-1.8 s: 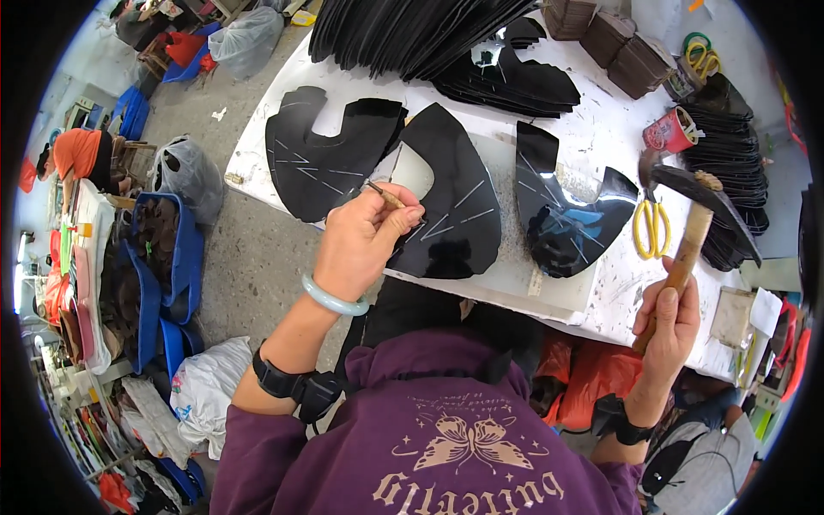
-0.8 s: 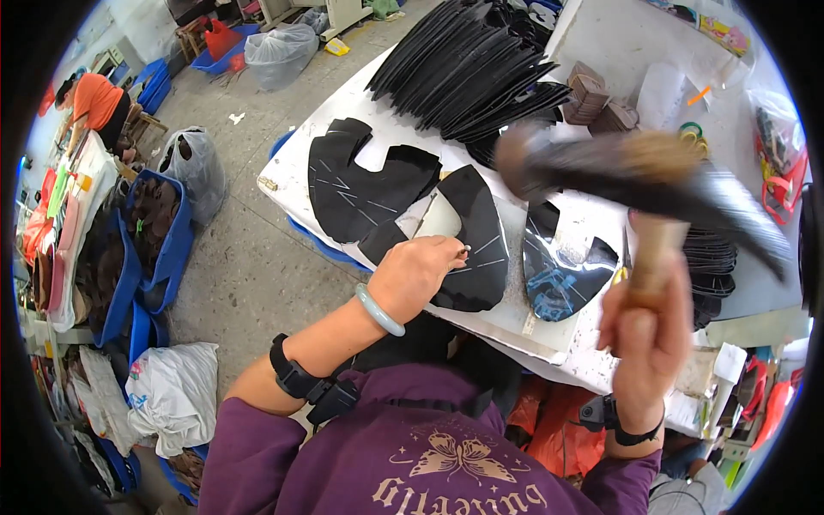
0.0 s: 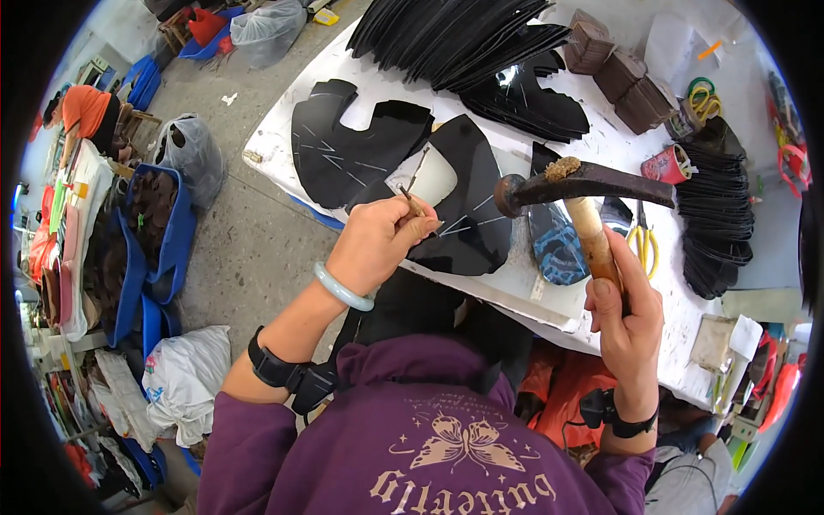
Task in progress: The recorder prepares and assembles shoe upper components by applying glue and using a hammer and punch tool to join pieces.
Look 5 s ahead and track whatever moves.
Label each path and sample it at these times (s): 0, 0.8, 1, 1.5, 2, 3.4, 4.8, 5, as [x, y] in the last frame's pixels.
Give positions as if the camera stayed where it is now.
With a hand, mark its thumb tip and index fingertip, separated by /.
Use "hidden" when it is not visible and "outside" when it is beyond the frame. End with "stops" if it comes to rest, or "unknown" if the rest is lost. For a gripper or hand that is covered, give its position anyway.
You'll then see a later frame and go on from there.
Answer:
wooden-handled hammer: [586, 219] [603, 217] [540, 232] [684, 260] [677, 259] [692, 243] [672, 303] [667, 314]
slim metal hole punch: [413, 203] [452, 225] [452, 229] [511, 190] [541, 180] [559, 184] [452, 160] [450, 220]
left hand: [428, 222]/[425, 224] [450, 237]/[441, 231] [450, 236]/[441, 230] [527, 213]/[520, 217] [554, 202]/[543, 204] [567, 206]/[555, 205] [463, 186]/[478, 185] [456, 242]/[479, 241]
right hand: [600, 276]/[606, 226] [599, 300]/[613, 229] [564, 295]/[564, 241] [671, 313]/[685, 274] [661, 311]/[673, 279] [671, 297]/[687, 262] [659, 319]/[669, 307] [595, 263]/[601, 258]

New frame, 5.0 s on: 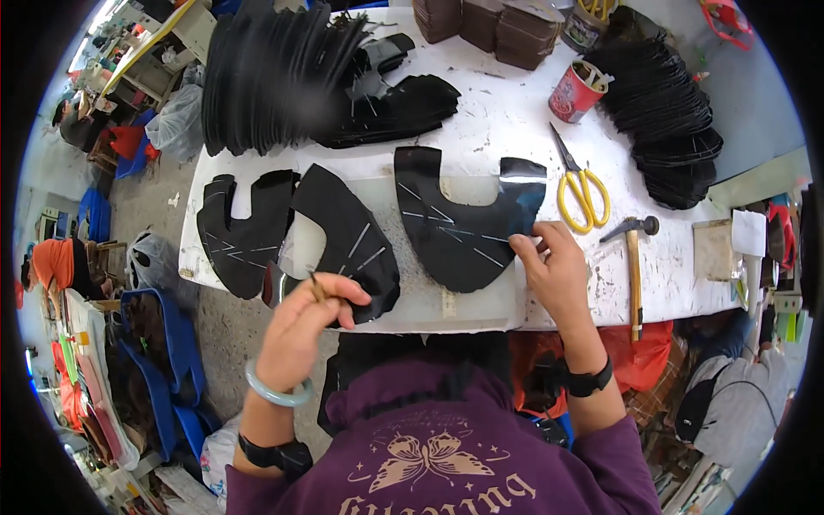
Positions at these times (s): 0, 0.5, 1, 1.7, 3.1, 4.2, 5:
slim metal hole punch: [318, 288] hidden hidden hidden hidden [209, 286] hidden
black U-shaped shoe upper: [463, 245] [330, 377] [326, 436] [343, 287] [614, 220] stops
black U-shaped shoe upper: [358, 257] [358, 257] [358, 257] [358, 257] [236, 248] [283, 247] [103, 300]
black U-shaped shoe upper with grey back: hidden hidden hidden hidden hidden [261, 267] [320, 285]
left hand: [332, 306]/[356, 294] [348, 391]/[351, 294] [294, 399]/[288, 351] [291, 304]/[278, 290] [245, 274]/[230, 266] [271, 328]/[204, 251] [119, 361]/[91, 313]
right hand: [523, 243]/[531, 232] [599, 273]/[606, 195] [541, 327]/[560, 227] [395, 231]/[390, 208] [424, 259]/[416, 241] [298, 240]/[292, 217] [419, 228]/[383, 215]

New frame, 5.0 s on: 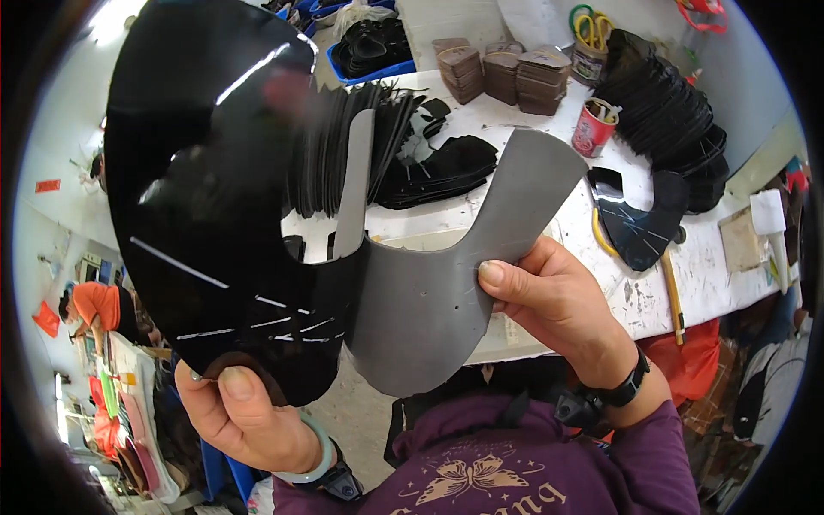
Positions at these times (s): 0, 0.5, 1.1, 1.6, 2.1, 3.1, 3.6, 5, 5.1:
black U-shaped shoe upper: [264, 309] [217, 315] [227, 307] [239, 288] [290, 262] [405, 293] [403, 298] [337, 295] [337, 294]
black U-shaped shoe upper with grey back: [418, 309] [481, 304] [500, 269] [511, 256] [600, 205] [508, 332] [508, 332] [554, 264] [561, 257]
left hand: [229, 378]/[193, 340] [173, 372]/[135, 345] [171, 336]/[165, 317] [180, 329]/[176, 302] [215, 298]/[211, 276] [296, 336]/[284, 296] [314, 336]/[304, 298] [306, 321]/[291, 318] [304, 321]/[291, 318]
right hand: [489, 259]/[459, 254] [559, 250]/[522, 239] [581, 233]/[541, 221] [606, 229]/[587, 200] [670, 202]/[663, 170] [504, 249]/[483, 235] [492, 256]/[482, 236] [581, 246]/[589, 228] [584, 243]/[593, 217]

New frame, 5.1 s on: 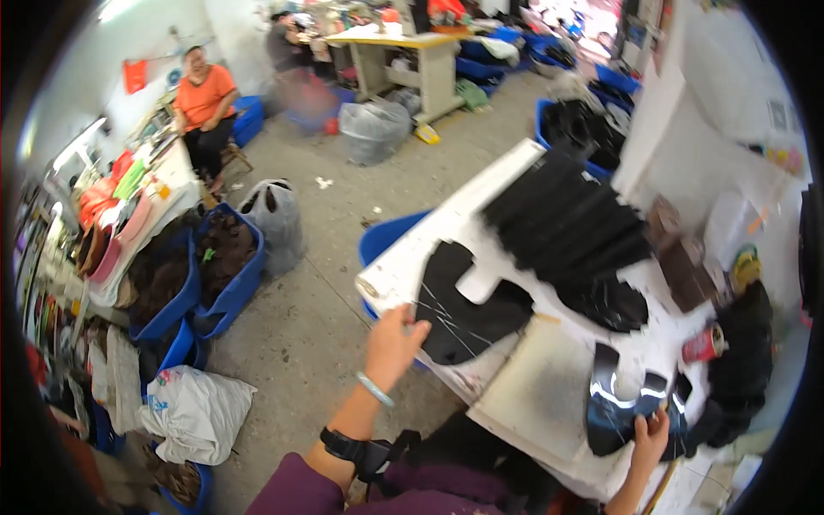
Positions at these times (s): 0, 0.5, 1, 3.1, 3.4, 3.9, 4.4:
black U-shaped shoe upper: [682, 431] [682, 431] [682, 431] [682, 431] [682, 431] [680, 439] [604, 453]
black U-shaped shoe upper: [461, 324] [469, 333] [434, 329] [438, 330] [455, 329] [564, 448] [589, 452]
black U-shaped shoe upper with grey back: [618, 420] [572, 393] [441, 328] [438, 330] [456, 330] [562, 447] [592, 453]
black U-shaped shoe upper: hidden hidden [430, 334] [433, 332] [449, 331] [556, 448] [582, 448]
left hand: [424, 325]/[409, 310] [428, 309]/[422, 307] [395, 287]/[415, 300] [418, 303]/[420, 287] [418, 309]/[439, 286] [549, 411]/[570, 382] [557, 415]/[577, 411]
right hand: [641, 421]/[657, 407] [630, 381]/[642, 342] [510, 348]/[533, 319] [666, 474]/[670, 467] [677, 457]/[681, 455] [704, 443]/[708, 429] [664, 456]/[666, 434]

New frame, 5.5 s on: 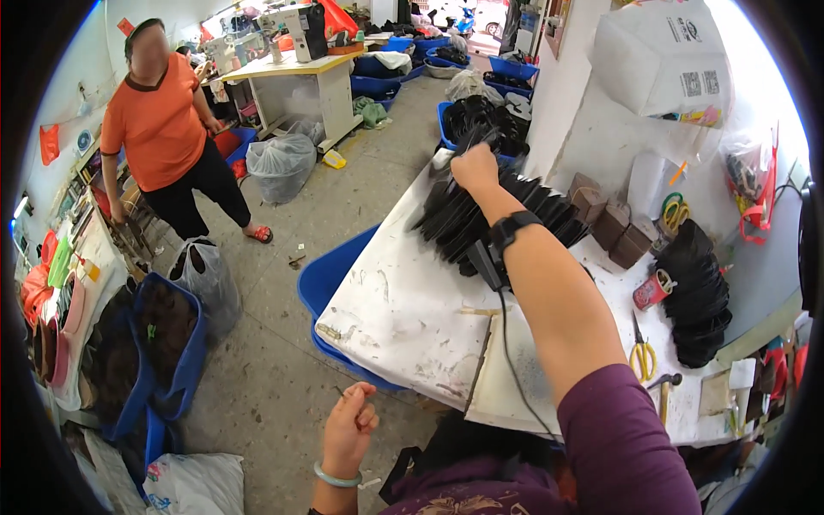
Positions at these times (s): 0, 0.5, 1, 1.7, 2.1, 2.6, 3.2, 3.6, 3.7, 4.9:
slim metal hole punch: [344, 395] [334, 399] [361, 381] [444, 353] [576, 397] [539, 363] hidden hidden hidden hidden
black U-shaped shoe upper: [478, 139] [480, 150] [482, 155] hidden hidden hidden hidden hidden hidden hidden
black U-shaped shoe upper with grey back: [478, 139] [480, 150] [482, 155] hidden hidden hidden hidden hidden hidden hidden
black U-shaped shoe upper: [478, 139] [480, 150] [482, 155] hidden hidden hidden hidden hidden hidden hidden
left hand: [354, 390]/[366, 388] [351, 397]/[359, 394] [375, 382]/[386, 379] [456, 366]/[465, 366] [583, 408]/[577, 414] [549, 369]/[548, 376] [585, 362]/[575, 376] [628, 409]/[617, 417] [621, 429]/[612, 426] [483, 496]/[463, 490]
right hand: [455, 147]/[476, 132] [449, 168]/[466, 157] [429, 181]/[460, 156] [488, 318]/[491, 313] [632, 384]/[629, 376] [652, 352]/[653, 349] [625, 352]/[613, 359] [667, 392]/[659, 392] [689, 409]/[682, 408] [659, 356]/[654, 357]

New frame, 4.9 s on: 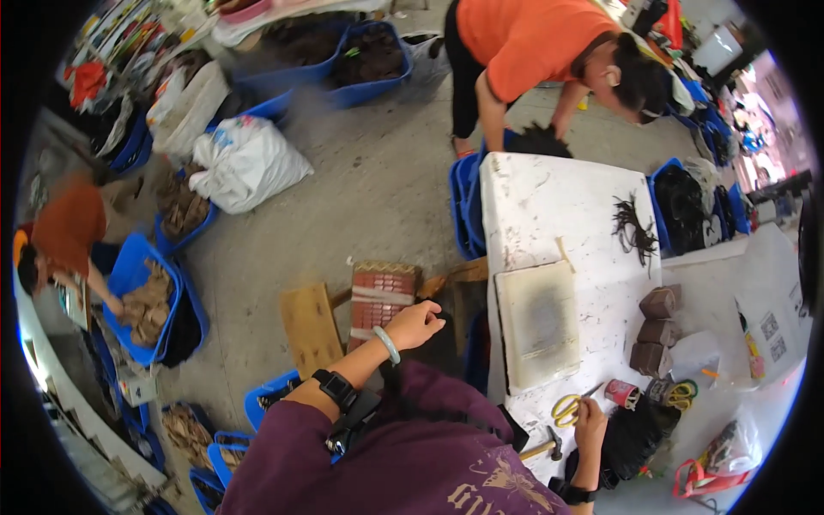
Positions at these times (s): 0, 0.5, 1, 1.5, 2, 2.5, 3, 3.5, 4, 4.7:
thick stack of black leather pieces: [633, 440] [633, 440] [633, 440] [627, 449] [629, 449] [640, 467] [666, 345] [541, 103] [502, 42] [571, 105]
left hand: [442, 322]/[436, 309] [578, 275]/[577, 269] [619, 417]/[623, 411] [650, 428]/[660, 405] [660, 426]/[647, 415] [668, 448]/[671, 417] [660, 323]/[648, 280] [469, 68]/[471, 81] [450, 15]/[450, 21] [571, 82]/[571, 87]
right hand: [583, 406]/[580, 405] [575, 434]/[569, 435] [549, 487]/[544, 482] [558, 492]/[559, 475] [560, 475]/[558, 471] [545, 503]/[558, 492] [608, 432]/[627, 410] [559, 193]/[564, 183] [512, 105]/[508, 103] [560, 157]/[554, 155]

